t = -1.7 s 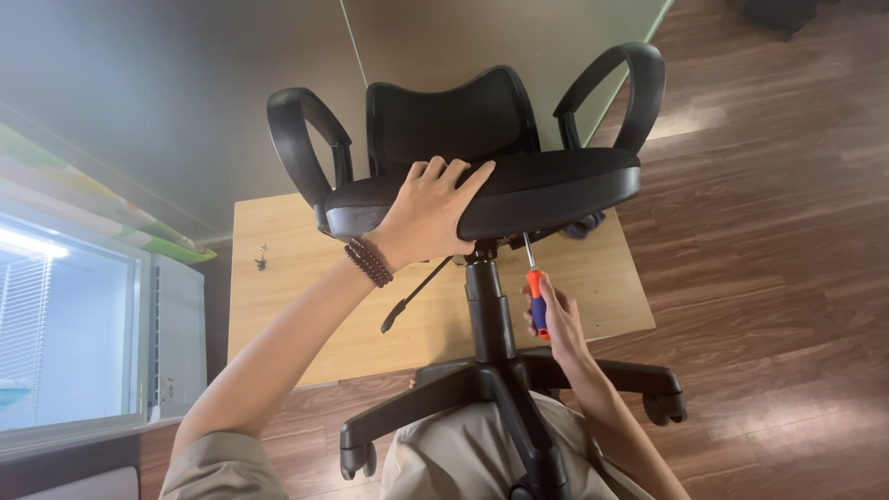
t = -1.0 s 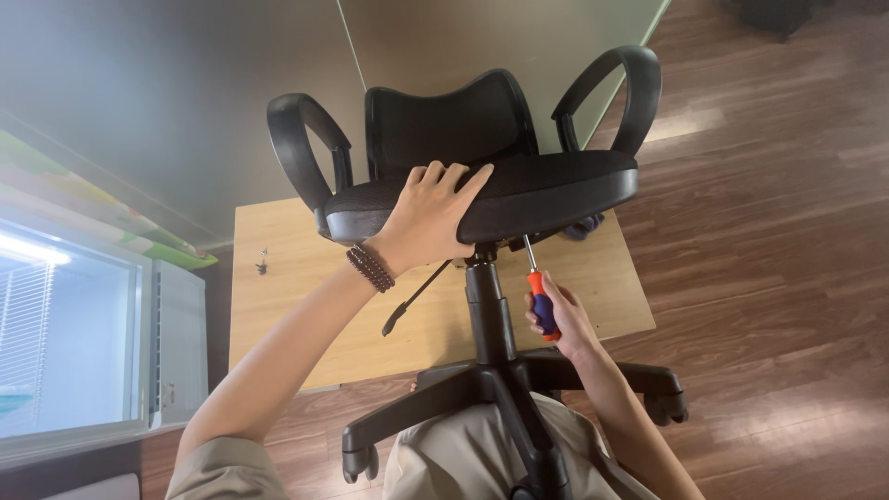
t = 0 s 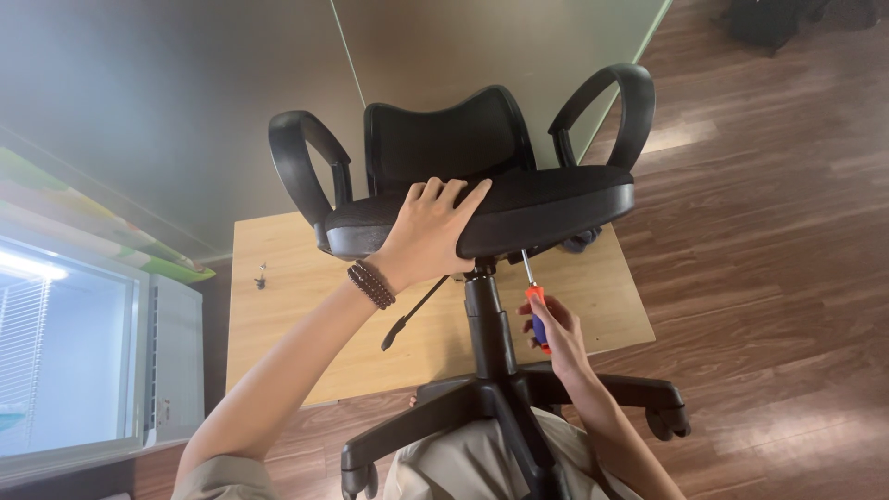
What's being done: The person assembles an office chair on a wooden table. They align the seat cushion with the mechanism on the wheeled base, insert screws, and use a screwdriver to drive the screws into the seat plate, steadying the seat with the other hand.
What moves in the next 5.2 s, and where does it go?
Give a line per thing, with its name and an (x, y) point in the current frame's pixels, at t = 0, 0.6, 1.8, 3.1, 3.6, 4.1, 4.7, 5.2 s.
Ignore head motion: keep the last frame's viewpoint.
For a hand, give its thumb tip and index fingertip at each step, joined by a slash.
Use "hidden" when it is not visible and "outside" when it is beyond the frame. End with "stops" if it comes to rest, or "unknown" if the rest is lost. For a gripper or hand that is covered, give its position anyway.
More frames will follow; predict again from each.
orange and blue screwdriver: (538, 306) (537, 302) (535, 306) (532, 306) (541, 304) (541, 302) (540, 304) (469, 321)
left hand: (467, 260)/(484, 181) (470, 262)/(483, 181) (466, 261)/(482, 182) (466, 259)/(483, 180) (465, 262)/(480, 182) (466, 261)/(480, 181) (474, 262)/(478, 178) (445, 216)/(427, 179)
right hand: (535, 297)/(526, 301) (530, 298)/(530, 302) (541, 291)/(524, 300) (538, 290)/(520, 299) (534, 289)/(523, 305) (531, 289)/(531, 299) (537, 284)/(524, 302) (461, 319)/(460, 318)

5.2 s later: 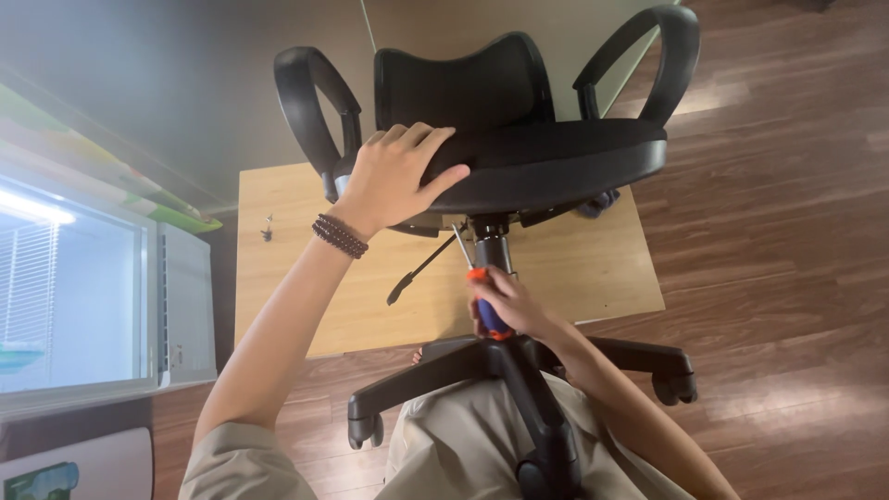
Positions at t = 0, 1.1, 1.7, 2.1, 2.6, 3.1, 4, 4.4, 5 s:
orange and blue screwdriver: (481, 285) (476, 275) (462, 280) (471, 281) (473, 278) (550, 222) (533, 173) (535, 172) (539, 163)
left hand: (465, 172)/(447, 131) (421, 232)/(418, 145) (412, 224)/(420, 153) (413, 225)/(415, 151) (420, 223)/(411, 144) (415, 210)/(418, 144) (410, 209)/(419, 142) (410, 203)/(422, 139) (415, 187)/(427, 126)
right hand: (473, 282)/(471, 282) (477, 257)/(460, 269) (468, 261)/(442, 277) (463, 271)/(460, 280) (479, 261)/(456, 285) (518, 243)/(546, 221) (547, 214)/(523, 128) (546, 214)/(522, 127) (555, 213)/(529, 125)

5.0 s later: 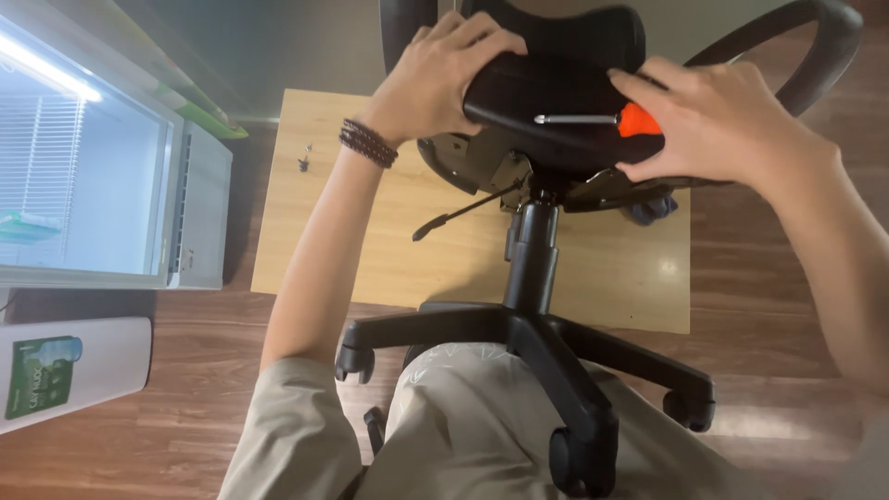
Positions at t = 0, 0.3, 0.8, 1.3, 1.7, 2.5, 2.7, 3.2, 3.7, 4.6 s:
orange and blue screwdriver: (625, 121) (632, 112) (641, 100) (642, 97) (635, 106) (553, 115) (556, 114) (553, 125) (560, 125) (549, 146)
black office chair: (549, 174) (553, 173) (560, 173) (571, 168) (570, 158) (562, 146) (541, 140) (514, 138) (535, 146) (554, 151)
left hand: (481, 120)/(517, 49) (476, 114)/(517, 42) (490, 119)/(522, 39) (494, 122)/(526, 40) (497, 121)/(520, 31) (396, 158)/(397, 151) (347, 190)/(344, 193) (321, 181)/(306, 175) (316, 170)/(314, 171) (527, 211)/(534, 206)
right hand: (626, 181)/(626, 75) (630, 165)/(629, 63) (641, 163)/(641, 55) (638, 163)/(636, 50) (623, 165)/(628, 56) (551, 134)/(570, 70) (546, 132)/(571, 68) (542, 134)/(567, 76) (549, 139)/(573, 83) (546, 131)/(563, 90)

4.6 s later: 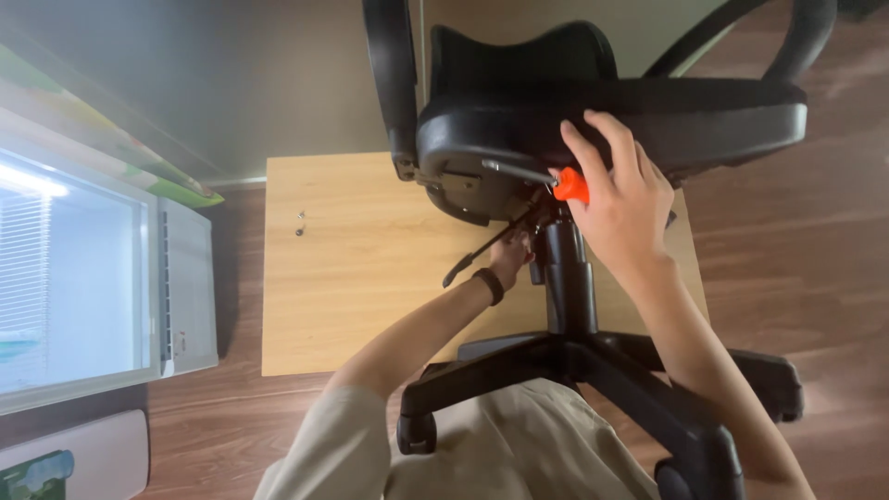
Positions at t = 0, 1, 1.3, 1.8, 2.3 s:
orange and blue screwdriver: (563, 183) (599, 196) (592, 206) stops
left hand: (524, 235)/(530, 229) (502, 213)/(505, 214) (505, 209)/(506, 213) stops
right hand: (555, 168)/(571, 127) (592, 196)/(589, 178) (586, 209)/(585, 192) (577, 208)/(585, 195) (573, 210)/(583, 195)

